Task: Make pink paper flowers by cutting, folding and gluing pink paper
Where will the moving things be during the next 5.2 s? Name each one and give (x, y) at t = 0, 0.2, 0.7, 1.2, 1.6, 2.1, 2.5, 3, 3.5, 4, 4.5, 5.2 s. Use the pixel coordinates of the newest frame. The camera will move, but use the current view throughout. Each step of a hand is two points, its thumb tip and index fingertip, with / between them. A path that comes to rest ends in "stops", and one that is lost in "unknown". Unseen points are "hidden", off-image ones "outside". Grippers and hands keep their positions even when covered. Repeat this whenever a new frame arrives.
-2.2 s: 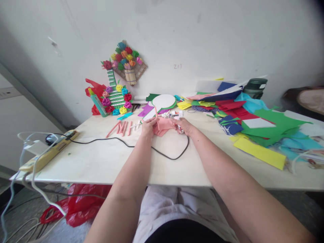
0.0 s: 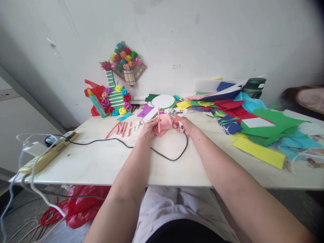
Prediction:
rolled pink paper strip: (159, 121) (158, 120) (157, 119) (156, 119) stops
left hand: (159, 120)/(159, 119) (158, 119)/(158, 116) (156, 119)/(155, 115) (156, 118)/(154, 115) stops
right hand: (174, 115)/(173, 122) (173, 116)/(173, 123) (173, 117)/(173, 124) (170, 120)/(172, 126) stops

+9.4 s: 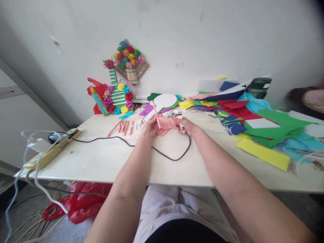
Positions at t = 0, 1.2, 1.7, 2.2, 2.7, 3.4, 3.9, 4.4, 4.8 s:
white corded hot glue gun: (177, 116) (177, 116) (177, 116) (178, 116) (178, 116) (178, 116) (179, 116) (180, 114) (184, 112)
right hand: (174, 118)/(175, 125) (173, 119)/(175, 125) (172, 119)/(175, 125) (172, 118)/(176, 125) (174, 117)/(176, 124) (172, 120)/(176, 126) (174, 117)/(177, 124) (177, 113)/(178, 120) (181, 110)/(181, 117)

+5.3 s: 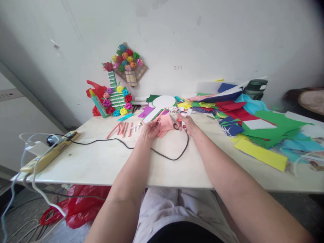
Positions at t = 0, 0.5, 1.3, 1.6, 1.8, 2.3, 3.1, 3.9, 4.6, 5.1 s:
rolled pink paper strip: (159, 118) (159, 118) (162, 118) (165, 118) (166, 119) (166, 119) (165, 124) (166, 125) (168, 128) (169, 129)
left hand: (156, 123)/(156, 117) (155, 123)/(156, 118) (159, 123)/(160, 118) (161, 124)/(162, 119) (161, 124)/(163, 119) (163, 124)/(165, 118) (165, 123)/(166, 124) (166, 124)/(168, 125) (171, 126)/(172, 128) (172, 128)/(169, 130)
right hand: (177, 114)/(177, 121) (178, 114)/(177, 121) (179, 115)/(181, 116) (177, 115)/(178, 114) (174, 116)/(176, 115) stops

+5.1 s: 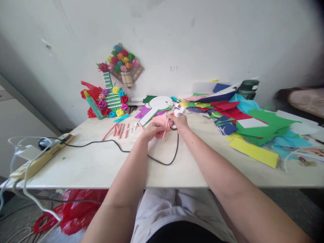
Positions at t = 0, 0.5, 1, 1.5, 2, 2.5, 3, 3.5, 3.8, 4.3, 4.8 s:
rolled pink paper strip: (165, 130) (151, 115) (147, 115) stops
white corded hot glue gun: (177, 111) (177, 113) (175, 114) (173, 118) stops
left hand: (168, 128)/(165, 131) (155, 118)/(155, 119) (152, 117)/(151, 119) stops
right hand: (168, 114)/(171, 115) (170, 115)/(173, 118) (169, 120)/(172, 123) (168, 124)/(172, 127) stops

